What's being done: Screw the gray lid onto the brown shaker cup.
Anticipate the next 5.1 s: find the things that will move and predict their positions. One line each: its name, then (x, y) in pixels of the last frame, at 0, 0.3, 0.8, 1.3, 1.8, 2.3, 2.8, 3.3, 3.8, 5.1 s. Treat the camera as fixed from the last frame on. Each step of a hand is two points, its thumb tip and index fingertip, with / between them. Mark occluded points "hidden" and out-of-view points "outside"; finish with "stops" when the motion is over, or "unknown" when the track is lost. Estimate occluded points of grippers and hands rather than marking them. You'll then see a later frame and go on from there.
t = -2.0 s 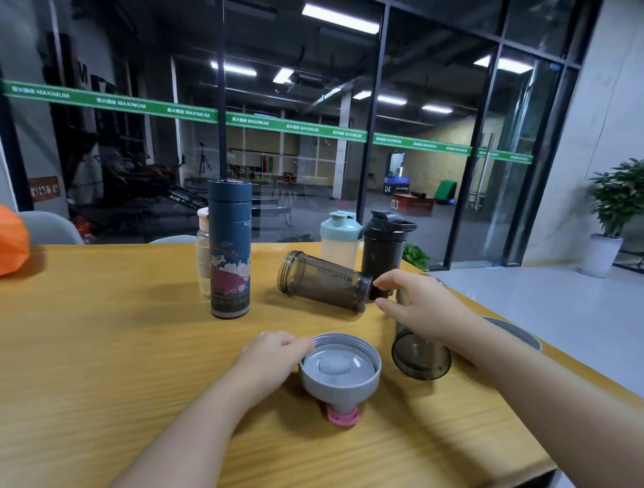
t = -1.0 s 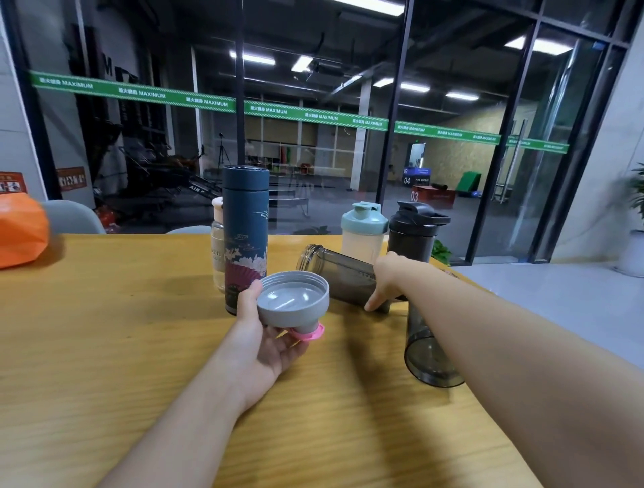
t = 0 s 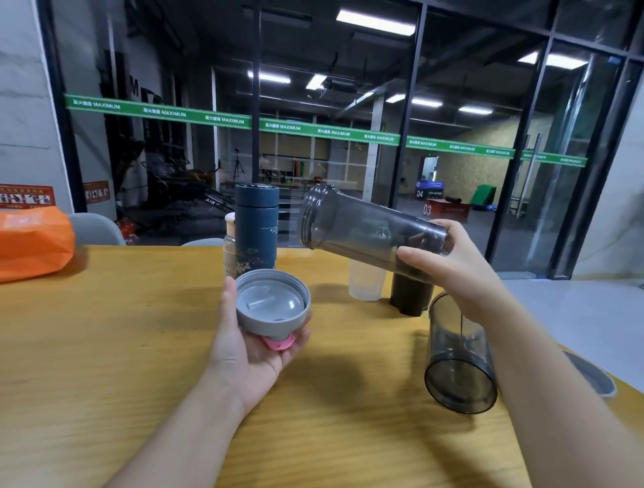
gray lid with pink cap: (273, 305) (267, 304) (265, 294) (275, 284) (274, 287) (271, 291) (269, 301) (272, 297) (275, 293) (274, 291)
translucent brown shaker cup: (374, 233) (376, 236) (360, 277) (367, 274) (360, 286) stops
left hand: (237, 274)/(283, 286) (236, 272)/(277, 284) (288, 303)/(255, 257) (310, 311)/(261, 242) (308, 329)/(266, 246) (304, 320)/(265, 246) (297, 302)/(265, 251) (307, 315)/(270, 251) (306, 331)/(273, 251) (307, 318)/(274, 243)
right hand: (394, 253)/(417, 222) (400, 243)/(423, 215) (405, 257)/(398, 224) (410, 259)/(399, 228) (401, 275)/(386, 237) (392, 274)/(389, 244) (396, 292)/(391, 241) (397, 287)/(393, 240) (413, 252)/(379, 247) (407, 256)/(382, 260)

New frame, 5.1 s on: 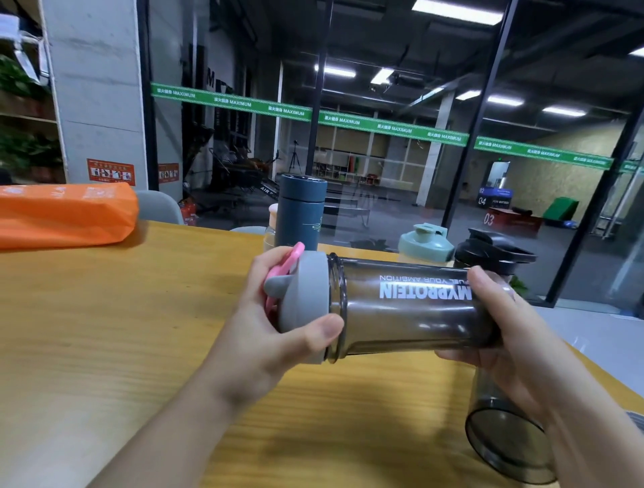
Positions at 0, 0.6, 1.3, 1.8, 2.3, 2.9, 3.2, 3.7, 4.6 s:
gray lid with pink cap: (304, 302) (302, 302) (305, 302) (314, 294) (309, 315) (316, 301) (299, 316) (298, 320) (287, 307)
left hand: (337, 342)/(311, 244) (343, 333)/(310, 242) (335, 342)/(306, 245) (362, 356)/(316, 235) (307, 286)/(329, 297) (322, 344)/(324, 258) (290, 280)/(331, 293) (321, 310)/(320, 278) (309, 310)/(302, 261)
right hand: (474, 281)/(438, 279) (473, 293)/(466, 256) (477, 306)/(461, 256) (470, 280)/(455, 272) (445, 290)/(452, 264) (467, 272)/(460, 269) (447, 287)/(448, 262) (456, 291)/(448, 262) (446, 312)/(448, 246)

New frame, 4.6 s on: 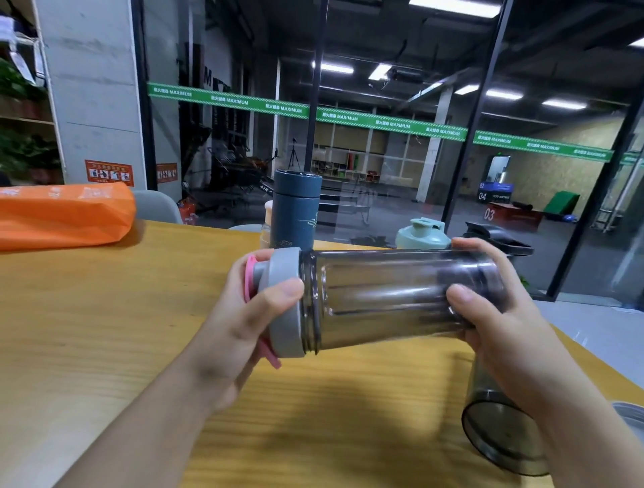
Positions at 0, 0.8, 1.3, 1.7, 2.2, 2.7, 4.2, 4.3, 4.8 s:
translucent brown shaker cup: (401, 295) (408, 296) (407, 299) (405, 304) (402, 303) (402, 302) (395, 299) (390, 294) (385, 301)
left hand: (302, 305)/(296, 257) (307, 313)/(284, 234) (308, 313)/(289, 241) (313, 320)/(287, 238) (308, 304)/(291, 251) (309, 319)/(287, 241) (310, 312)/(279, 233) (300, 290)/(287, 254) (294, 273)/(303, 274)
right hand: (441, 304)/(443, 239) (462, 298)/(442, 252) (466, 300)/(441, 247) (446, 287)/(432, 277) (450, 288)/(431, 266) (451, 290)/(431, 263) (441, 262)/(423, 251) (446, 281)/(431, 239) (455, 274)/(430, 273)

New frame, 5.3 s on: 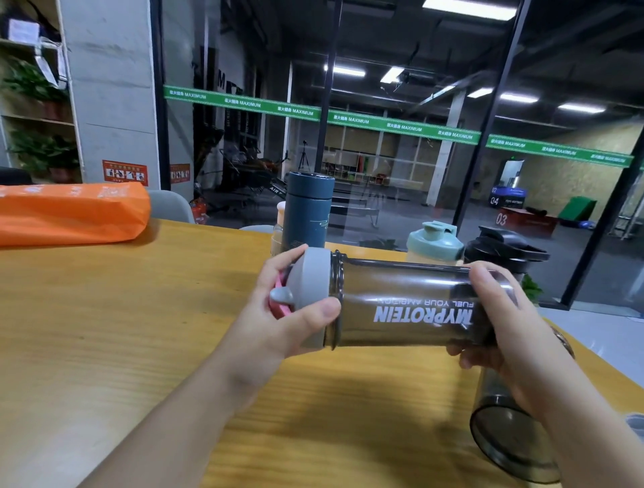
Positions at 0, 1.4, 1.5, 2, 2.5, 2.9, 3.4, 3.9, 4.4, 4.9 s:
gray lid with pink cap: (309, 298) (303, 299) (302, 300) (309, 296) (305, 296) (321, 300) (307, 306) (306, 311) stops
left hand: (337, 321)/(319, 247) (331, 299)/(317, 260) (327, 301)/(317, 261) (338, 325)/(317, 244) (318, 300)/(317, 245) (365, 368)/(321, 244) (335, 321)/(310, 252) (315, 300)/(307, 245) (331, 320)/(322, 246) (323, 296)/(331, 265)
right hand: (467, 263)/(452, 264) (461, 281)/(458, 256) (448, 287)/(457, 255) (461, 270)/(455, 269) (453, 275)/(446, 249) (481, 271)/(445, 292) (448, 278)/(454, 269) (462, 277)/(452, 265) (467, 264)/(450, 271) (467, 266)/(459, 270)

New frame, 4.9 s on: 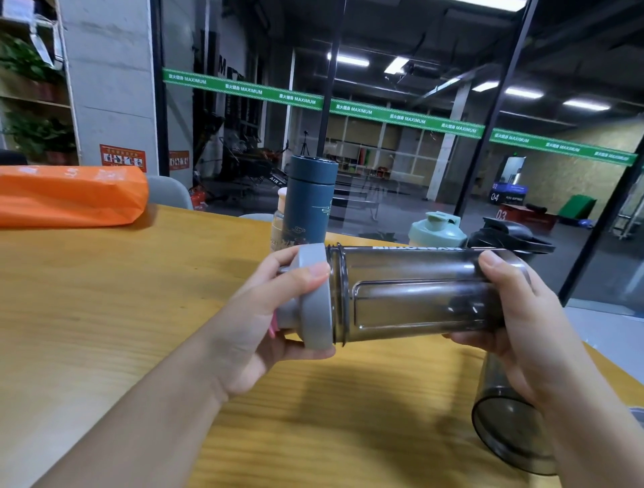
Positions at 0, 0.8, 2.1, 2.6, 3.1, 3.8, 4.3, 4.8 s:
gray lid with pink cap: (310, 297) (302, 295) (298, 296) (309, 296) (292, 303) (300, 293) (305, 298) (306, 289)
left hand: (326, 280)/(335, 250) (325, 295)/(322, 236) (316, 295)/(322, 240) (347, 320)/(327, 224) (318, 279)/(331, 262) (328, 295)/(326, 234) (334, 288)/(338, 252) (335, 303)/(323, 230)
right hand: (474, 254)/(466, 259) (485, 282)/(434, 284) (477, 268)/(452, 262) (445, 281)/(452, 261) (449, 318)/(469, 238) (457, 301)/(466, 245) (468, 306)/(488, 241) (476, 300)/(468, 241)

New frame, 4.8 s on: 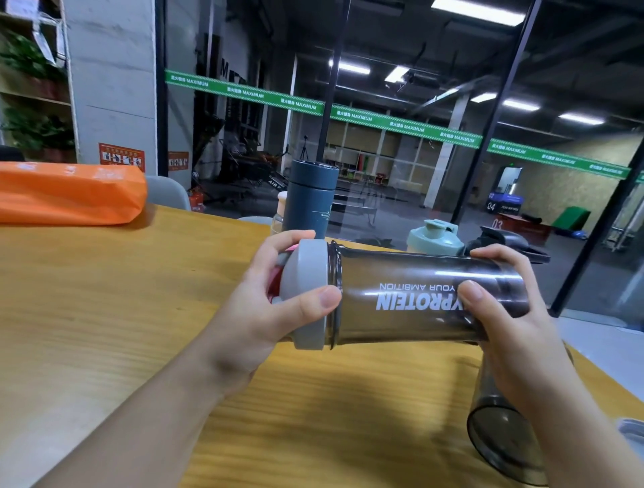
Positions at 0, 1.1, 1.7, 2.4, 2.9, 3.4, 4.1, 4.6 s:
gray lid with pink cap: (305, 294) (308, 307) (287, 303) (276, 291) (285, 290) (277, 288) (288, 288) (282, 280)
translucent brown shaker cup: (423, 296) (414, 303) (398, 301) (386, 293) (393, 302) (385, 295) (397, 301) (392, 294)
left hand: (334, 308)/(323, 235) (338, 305)/(321, 241) (316, 271)/(324, 266) (289, 255)/(307, 266) (294, 261)/(305, 250) (285, 256)/(295, 255) (302, 267)/(307, 246) (290, 259)/(297, 237)
right hand: (475, 309)/(467, 249) (461, 280)/(445, 244) (455, 287)/(439, 288) (430, 335)/(450, 238) (458, 287)/(444, 308) (423, 342)/(445, 237) (474, 299)/(435, 283) (453, 334)/(443, 241)

